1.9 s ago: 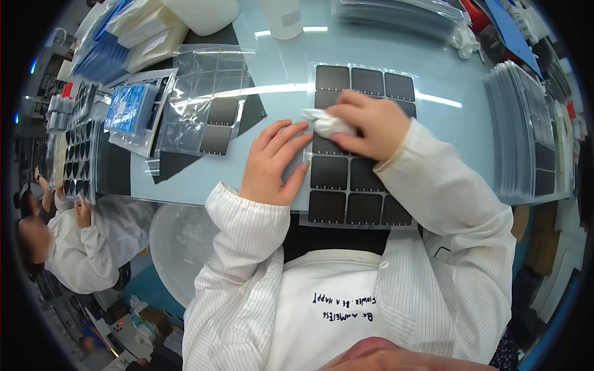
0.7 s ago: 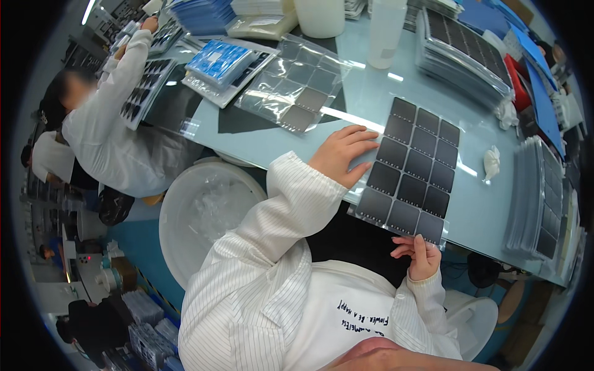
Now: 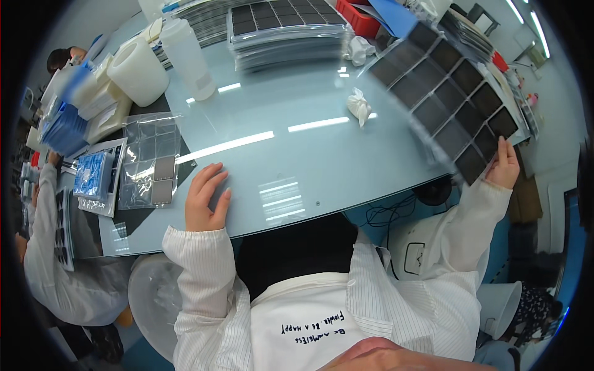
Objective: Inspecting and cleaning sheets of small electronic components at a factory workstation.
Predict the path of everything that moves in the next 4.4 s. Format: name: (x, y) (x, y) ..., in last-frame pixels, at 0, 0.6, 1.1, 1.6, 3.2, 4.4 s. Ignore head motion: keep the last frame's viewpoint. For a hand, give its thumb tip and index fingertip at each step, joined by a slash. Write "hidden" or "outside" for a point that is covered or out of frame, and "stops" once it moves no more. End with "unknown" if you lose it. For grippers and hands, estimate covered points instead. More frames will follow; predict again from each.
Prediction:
sheet of dark square panels: (444, 100) (449, 89) (447, 100) stops
sheet of dark square panels: (283, 14) (283, 14) (283, 14) (283, 14) (275, 200) (312, 207)
right hand: (500, 137)/(498, 134) (491, 128)/(491, 130) (492, 123)/(496, 128) (368, 58)/(371, 39) (335, 175)/(320, 172) (384, 185)/(387, 182)

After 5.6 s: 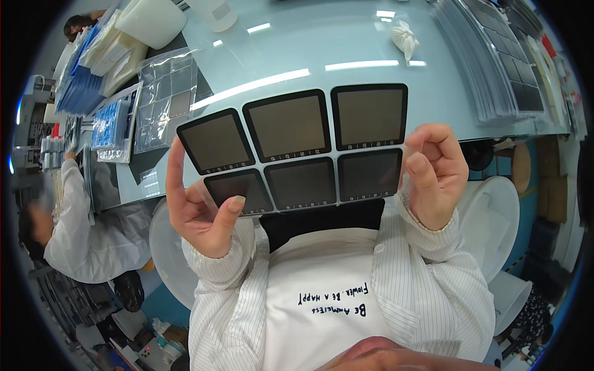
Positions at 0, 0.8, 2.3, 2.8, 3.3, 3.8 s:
sheet of dark square panels: (297, 156) (309, 134) (371, 127) (391, 130) (367, 133) (322, 134)
single dark square panel: hidden (314, 213) hidden (370, 199) (351, 194) (317, 193)
left hand: (243, 196)/(172, 143) (240, 196)/(234, 172) (297, 214)/(300, 187) (299, 212)/(302, 204) (277, 206)/(281, 201) (242, 199)/(248, 192)
right hand: (411, 149)/(412, 141) (435, 97)/(429, 83) (479, 97)/(470, 78) (502, 86)/(491, 62) (502, 79)/(491, 53) (483, 64)/(470, 35)

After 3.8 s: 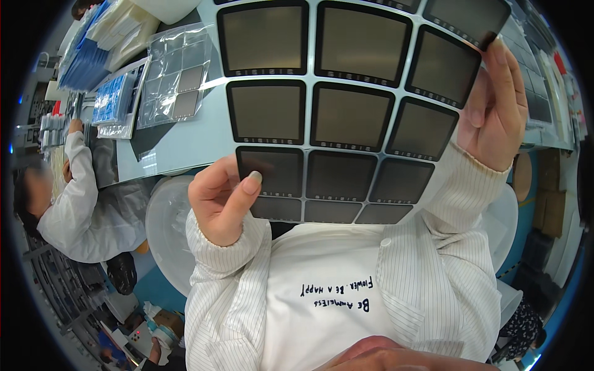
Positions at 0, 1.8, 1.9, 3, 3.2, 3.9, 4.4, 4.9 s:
sheet of dark square panels: (351, 113) (389, 72) (401, 66) (378, 62) (347, 73) (341, 106) (333, 105) (332, 109)
single dark square panel: (340, 175) (382, 117) (395, 113) (381, 62) (346, 103) (346, 143) (338, 144) (334, 140)
left hand: (254, 179)/(260, 171) (268, 186)/(278, 178) (279, 187)/(286, 179) (245, 167)/(253, 158) (241, 178)/(240, 135) (258, 167)/(260, 191) (261, 170)/(257, 190) (281, 169)/(259, 184)

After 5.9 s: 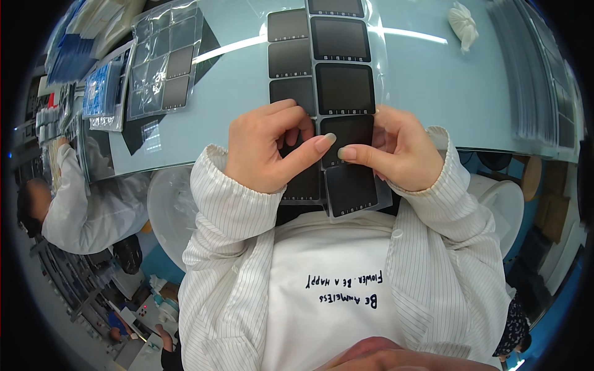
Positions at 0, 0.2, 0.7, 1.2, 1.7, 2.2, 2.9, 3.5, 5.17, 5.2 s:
sheet of dark square panels: (327, 97) (330, 95) (336, 88) (332, 82) (332, 78) (327, 66) stops
single dark square panel: (324, 146) (316, 148) (272, 128) (227, 168) hidden hidden hidden hidden hidden hidden
mostly empty clear plastic sheet: (164, 62) (164, 62) (164, 62) (164, 62) (164, 62) (164, 62) (164, 59) (153, 112) (165, 44) (163, 45)
single dark square panel: (179, 62) (179, 62) (179, 62) (179, 62) (179, 62) (179, 62) (176, 61) (183, 106) (334, 100) (333, 100)
left hand: (326, 140)/(298, 143) (318, 139)/(290, 143) (256, 131)/(253, 141) (211, 167)/(213, 173) (226, 156)/(233, 153) (143, 114)/(131, 112) (158, 89)/(147, 85) (136, 183)/(160, 152) (148, 64)/(103, 84) (149, 64)/(100, 82)
right hand: (345, 154)/(340, 128) (359, 155)/(355, 127) (397, 127)/(403, 88) (389, 124)/(395, 87) (389, 121)/(396, 86) (415, 109)/(426, 72) (450, 109)/(452, 84) (227, 149)/(206, 44) (341, 123)/(343, 89) (340, 123)/(345, 95)

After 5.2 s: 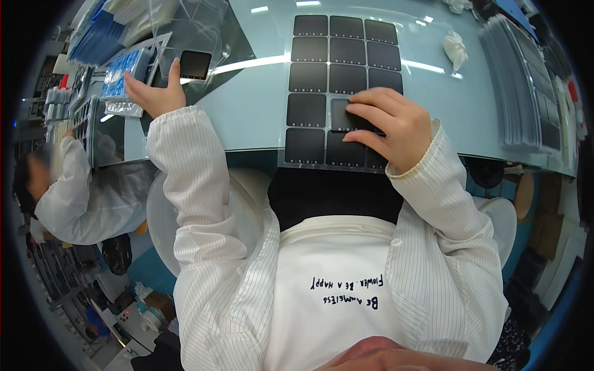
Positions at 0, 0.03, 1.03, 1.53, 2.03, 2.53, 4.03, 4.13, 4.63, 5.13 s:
crumpled white wiping cloth: (455, 50) (455, 50) (455, 50) (455, 50) (404, 56) (354, 67) (333, 151) (364, 59) (373, 6) (322, 39)
left hand: (176, 61)/(128, 72) (177, 62)/(126, 68) (273, 105)/(287, 74) (277, 105)/(288, 74) unknown
right hand: (353, 134)/(357, 104) (352, 134)/(359, 110) (348, 130)/(354, 109) (454, 62)/(463, 39) (451, 39)/(461, 33) (366, 81)/(366, 64) (357, 146)/(343, 125) (372, 68)/(371, 50) (365, 10)/(370, 1) (324, 47)/(325, 29)

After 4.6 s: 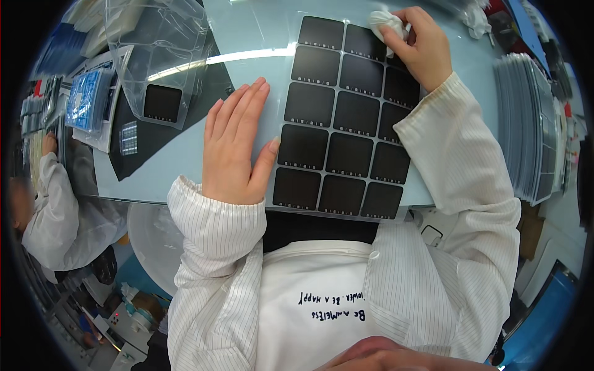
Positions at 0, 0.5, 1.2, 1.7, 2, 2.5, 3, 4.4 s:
crumpled white wiping cloth: (387, 26) (320, 63) (292, 98) (283, 174) (299, 80) (275, 173) (330, 179) (369, 80)
left hand: (267, 142)/(267, 89) (265, 144)/(256, 87) (263, 145)/(251, 88) (238, 120)/(235, 85) (207, 102)/(218, 78) (218, 87)/(224, 70) (229, 81)/(234, 65) (245, 129)/(265, 97)
right hand: (379, 36)/(387, 24) (325, 80)/(329, 57) (301, 112)/(297, 89) (300, 183)/(288, 162) (324, 48)/(344, 40) (300, 141)/(308, 122) (352, 169)/(362, 149) (372, 94)/(379, 75)

